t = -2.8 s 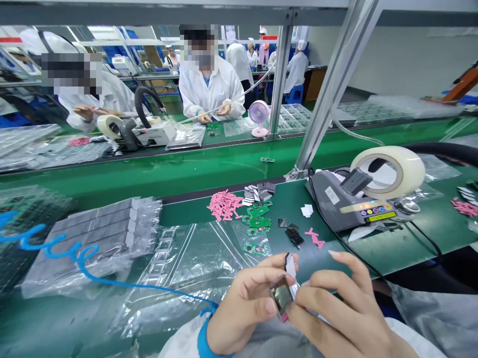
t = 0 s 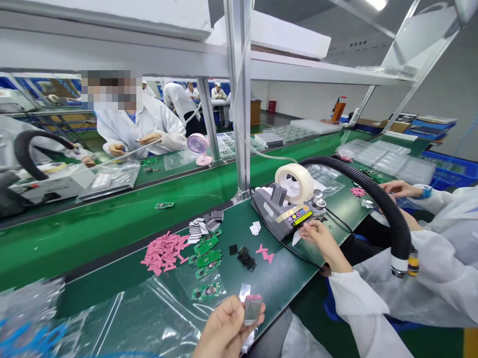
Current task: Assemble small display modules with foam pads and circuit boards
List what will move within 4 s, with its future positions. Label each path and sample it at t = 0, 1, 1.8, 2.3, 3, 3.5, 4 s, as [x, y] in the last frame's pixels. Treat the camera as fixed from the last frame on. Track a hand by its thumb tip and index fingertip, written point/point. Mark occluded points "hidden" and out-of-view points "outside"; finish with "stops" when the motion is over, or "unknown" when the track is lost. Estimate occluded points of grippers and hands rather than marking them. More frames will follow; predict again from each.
display module in clear frame: [252, 311] [229, 301] [225, 309] outside [159, 347] hidden hidden
pink foam strip: [255, 297] [228, 286] [231, 302] hidden hidden hidden hidden
green circuit board: hidden hidden hidden hidden [206, 257] outside outside
left hand: [249, 304]/[245, 319] [221, 302]/[226, 300] [222, 311]/[219, 332] outside [160, 348]/[168, 325] outside/[205, 346] outside
right hand: [306, 219]/[303, 218] [234, 300]/[239, 309] [222, 320]/[224, 300] outside [206, 263]/[209, 257] [197, 351]/outside outside

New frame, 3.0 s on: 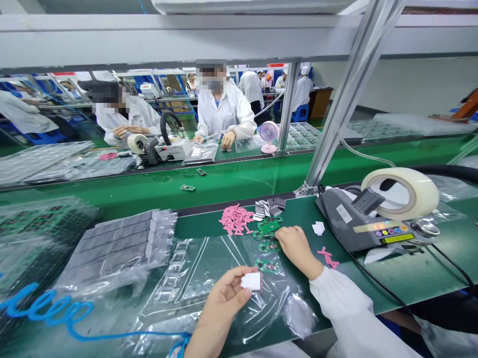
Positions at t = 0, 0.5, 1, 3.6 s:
green circuit board: [270, 232] [278, 300] [284, 330] hidden
left hand: [254, 285]/[254, 271] [294, 323]/[297, 304] [310, 357]/[302, 314] [184, 278]/[185, 282]
right hand: [271, 236]/[273, 233] [304, 304]/[290, 305] [321, 343]/[301, 335] [287, 316]/[277, 316]

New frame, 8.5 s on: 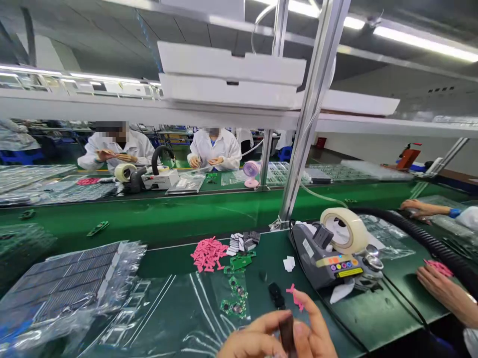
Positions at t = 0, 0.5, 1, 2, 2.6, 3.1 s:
dark glass display panel: hidden [228, 356] outside [257, 351] [256, 346] [255, 347]

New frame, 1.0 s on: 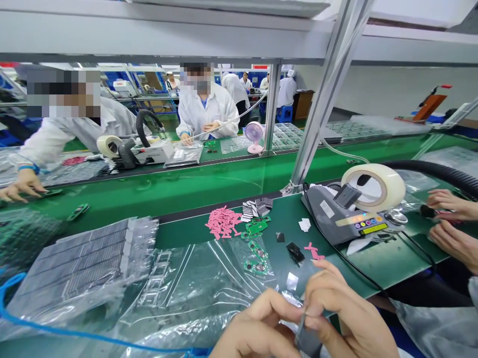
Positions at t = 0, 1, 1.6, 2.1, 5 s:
dark glass display panel: [306, 333] [309, 319] [306, 314] [306, 315] hidden
right hand: [305, 313]/[311, 324] [316, 304]/[324, 326] [315, 310]/[321, 327] [312, 310]/[315, 325] [319, 327]/[315, 348]

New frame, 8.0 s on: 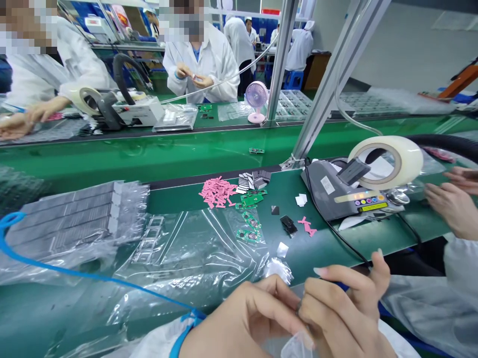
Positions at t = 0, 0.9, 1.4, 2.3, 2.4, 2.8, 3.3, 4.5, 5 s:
clear plastic display frame: [297, 348] [251, 282] [272, 311] [258, 332] [256, 335] hidden hidden [272, 316] [269, 313]
dark glass display panel: hidden [262, 257] [276, 275] [290, 317] [295, 319] [296, 305] [289, 303] [273, 273] [281, 280]
left hand: outside [238, 275]/[259, 262] [271, 343]/[282, 301] unknown
right hand: [307, 300]/[300, 318] [303, 274]/[303, 288] [286, 278]/[285, 258] [318, 343]/[295, 293] outside/[302, 294] [308, 281]/[304, 298] [299, 281]/[297, 299] [283, 261]/[275, 252] [282, 281]/[273, 263]

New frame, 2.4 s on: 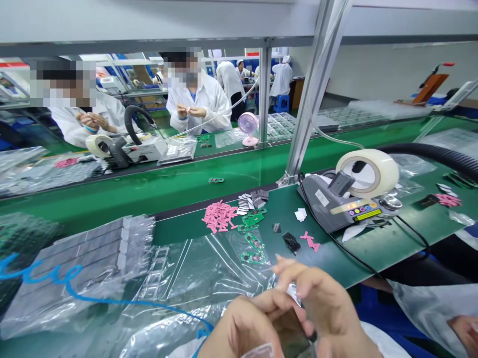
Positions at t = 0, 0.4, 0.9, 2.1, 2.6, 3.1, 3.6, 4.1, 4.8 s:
clear plastic display frame: [258, 353] hidden hidden [273, 335] [269, 332] [252, 296] [260, 298] [255, 283] [186, 313]
dark glass display panel: [291, 334] [294, 322] [289, 321] [272, 293] [280, 299] [287, 293] [268, 303] [255, 283] [187, 309]
left hand: outside outside outside outside/[288, 326] outside/[283, 317] [257, 318]/[254, 277] [272, 302]/[259, 293] [262, 285]/[250, 272] [169, 307]/[208, 285]
right hand: outside/[298, 310] [304, 297]/[303, 315] [297, 298]/[298, 317] [289, 281]/[281, 272] [283, 301]/[273, 283] [295, 305]/[290, 272] [268, 322]/[282, 298] [254, 306]/[262, 269] [228, 230]/[229, 222]

